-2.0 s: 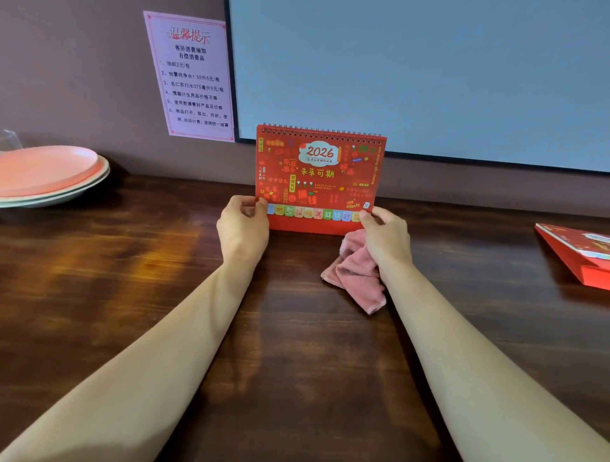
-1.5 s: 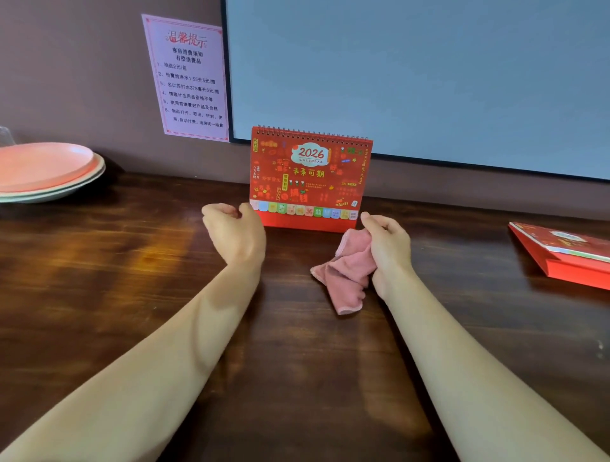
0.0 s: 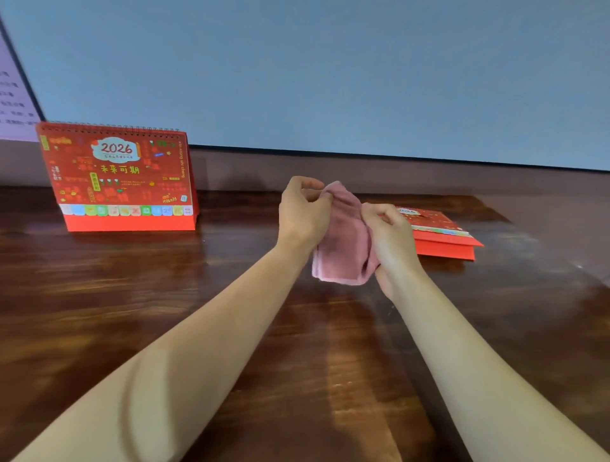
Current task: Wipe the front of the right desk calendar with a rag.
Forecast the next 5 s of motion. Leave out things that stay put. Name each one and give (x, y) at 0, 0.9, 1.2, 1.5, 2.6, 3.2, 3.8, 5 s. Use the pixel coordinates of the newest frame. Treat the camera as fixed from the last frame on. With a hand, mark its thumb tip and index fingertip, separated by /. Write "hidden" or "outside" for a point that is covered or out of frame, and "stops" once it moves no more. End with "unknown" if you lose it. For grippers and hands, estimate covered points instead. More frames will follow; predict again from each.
red 2026 desk calendar: (431, 230) (384, 234) (362, 221) (333, 217) (318, 218) (323, 220) (326, 221) (328, 221)
pink rag: (343, 238) (440, 276) (427, 274) (406, 266) (371, 242) (328, 229) (293, 211) (263, 202)
left hand: (321, 195)/(320, 188) (386, 251)/(378, 242) (350, 255)/(342, 240) (312, 261)/(304, 241) (286, 260)/(281, 236) (289, 266)/(283, 241) (291, 270)/(283, 247) (285, 271)/(285, 246)
right hand: (365, 206)/(358, 210) (431, 235)/(444, 247) (428, 242)/(438, 251) (410, 239)/(421, 253) (369, 227)/(360, 218) (332, 231)/(323, 225) (306, 226)/(291, 207) (283, 217)/(261, 188)

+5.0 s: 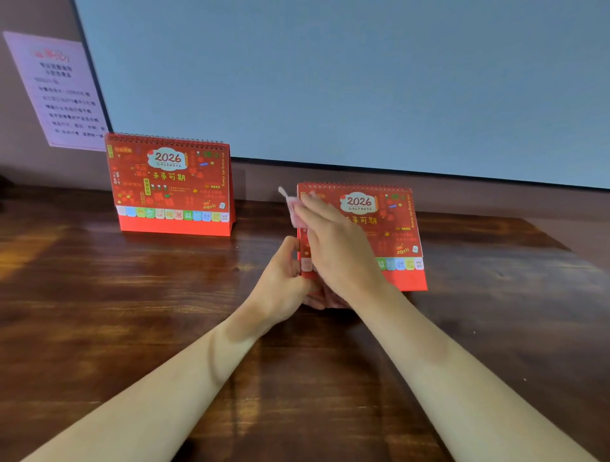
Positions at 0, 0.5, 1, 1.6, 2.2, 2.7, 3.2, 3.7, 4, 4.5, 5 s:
pink rag: (296, 211) (306, 216) (300, 236) (308, 240) (307, 243) (318, 227) (318, 224) (330, 225) (356, 259) (392, 286) (364, 243)
right hand: (315, 227)/(295, 197) (324, 230)/(305, 199) (318, 251)/(302, 221) (323, 252)/(308, 225) (329, 261)/(308, 233) (340, 249)/(327, 217) (336, 243)/(326, 205) (343, 245)/(338, 209) (365, 248)/(356, 220) (410, 247)/(396, 225) (377, 239)/(367, 207)

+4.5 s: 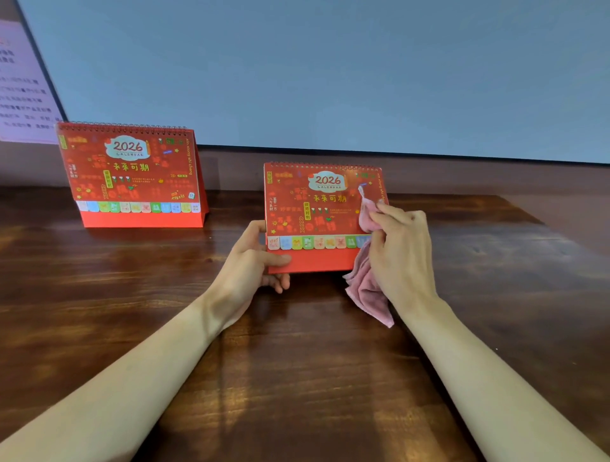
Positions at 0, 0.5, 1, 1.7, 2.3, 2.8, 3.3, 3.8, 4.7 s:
red 2026 desk calendar: (328, 218) (332, 219) (333, 219) (331, 219) (329, 220) (333, 218) (333, 217) (310, 213) (294, 218)
pink rag: (367, 267) (337, 225) (315, 207) (363, 205) (357, 231) (370, 262) (363, 246) (375, 257) (345, 241)
left hand: (288, 257)/(285, 232) (289, 260)/(287, 233) (289, 260)/(286, 234) (289, 260)/(287, 234) (288, 258)/(285, 234) (287, 258)/(285, 235) (286, 257)/(283, 233) (262, 225)/(258, 217) (243, 215)/(245, 223)
right hand: (383, 226)/(369, 205) (351, 220)/(338, 189) (339, 224)/(323, 200) (365, 207)/(371, 174) (360, 201)/(351, 192) (371, 214)/(359, 220) (368, 226)/(356, 208) (375, 216)/(382, 217) (347, 242)/(345, 237)

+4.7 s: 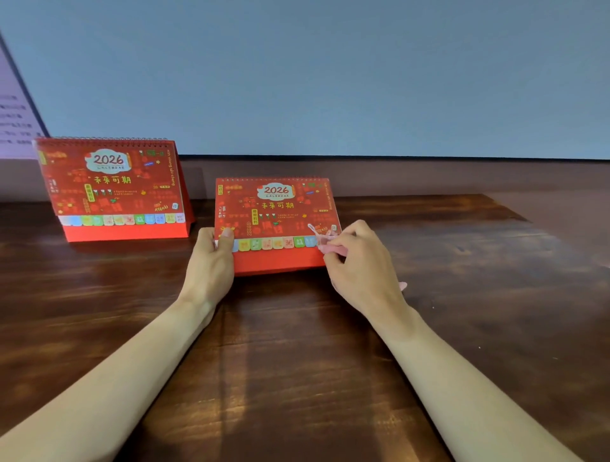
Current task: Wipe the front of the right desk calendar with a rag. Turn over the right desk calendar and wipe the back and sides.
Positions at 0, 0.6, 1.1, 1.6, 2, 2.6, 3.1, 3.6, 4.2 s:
red 2026 desk calendar: (277, 225) (295, 236) (290, 238) (298, 235) (303, 230) (306, 234) (301, 235) (305, 228) (269, 196)
pink rag: (329, 246) (303, 275) (307, 275) (336, 276) (280, 253) (288, 254) (345, 267) (323, 255) (329, 264)
left hand: (226, 224)/(228, 232) (252, 239)/(262, 252) (246, 241)/(260, 256) (269, 228)/(278, 227) (264, 231)/(285, 243) (261, 232)/(281, 239) (255, 226)/(278, 229) (250, 210)/(263, 226) (268, 225)/(263, 239)
right hand: (330, 247)/(328, 242) (316, 251)/(301, 239) (320, 252)/(303, 237) (361, 239)/(350, 236) (290, 270)/(270, 249) (296, 258)/(286, 242) (370, 240)/(366, 224) (336, 235)/(327, 220) (349, 229)/(336, 210)

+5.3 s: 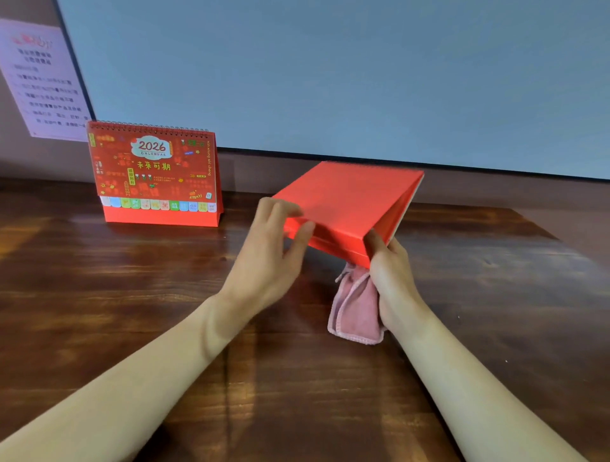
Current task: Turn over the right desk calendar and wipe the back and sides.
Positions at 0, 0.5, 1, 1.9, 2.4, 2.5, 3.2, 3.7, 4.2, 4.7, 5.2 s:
red 2026 desk calendar: (346, 207) (311, 223) (306, 241) (304, 229) (294, 232) (294, 232) (336, 255) (330, 256) (327, 252) (325, 260) (318, 254)
pink rag: (357, 305) (358, 308) (359, 262) (286, 240) (284, 246) (288, 237) (283, 219) (307, 213) (312, 221) (317, 233) (332, 256)
left hand: (308, 225)/(304, 219) (256, 206)/(259, 215) (261, 220)/(262, 235) (255, 235)/(258, 217) (245, 230)/(248, 222) (244, 230)/(245, 220) (278, 245)/(295, 232) (276, 238)/(288, 224) (269, 241)/(279, 226) (270, 239)/(272, 227) (268, 240)/(265, 225)
right hand: (365, 224)/(354, 227) (367, 241)/(359, 263) (356, 229)/(361, 212) (276, 245)/(277, 230) (282, 237)/(290, 231) (280, 251)/(290, 228) (291, 236)/(280, 227) (309, 228)/(303, 211) (314, 228)/(309, 210) (322, 228)/(318, 212) (324, 243)/(331, 227)

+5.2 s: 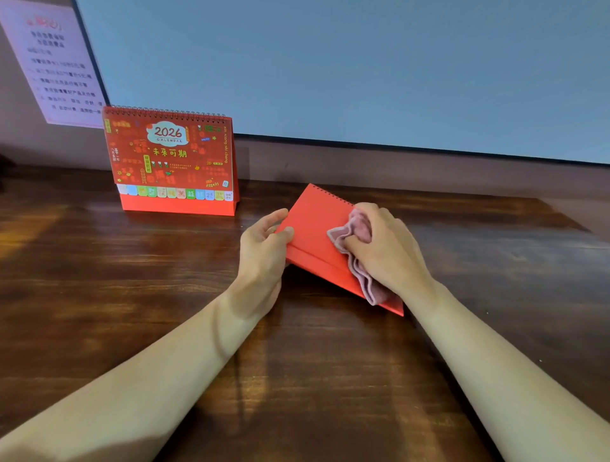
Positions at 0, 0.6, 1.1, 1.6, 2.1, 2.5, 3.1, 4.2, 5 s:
red 2026 desk calendar: (338, 245) (349, 243) (353, 241) (351, 237) (347, 233) (349, 234) (344, 229) (342, 229) (336, 224)
pink rag: (354, 248) (353, 226) (370, 221) (389, 229) (393, 236) (388, 241) (400, 314) (346, 301) (383, 300)
left hand: (288, 231)/(284, 215) (300, 238)/(315, 226) (301, 238)/(315, 220) (297, 238)/(309, 219) (293, 239)/(306, 217) (296, 239)/(306, 218) (290, 237)/(300, 217) (284, 230)/(301, 225) (279, 237)/(292, 216)
right hand: (345, 234)/(353, 217) (365, 219)/(350, 213) (382, 212)/(368, 200) (401, 215)/(389, 198) (399, 220)/(392, 204) (392, 223)/(385, 211) (363, 269)/(380, 264) (326, 265)/(314, 253) (373, 255)/(376, 258)

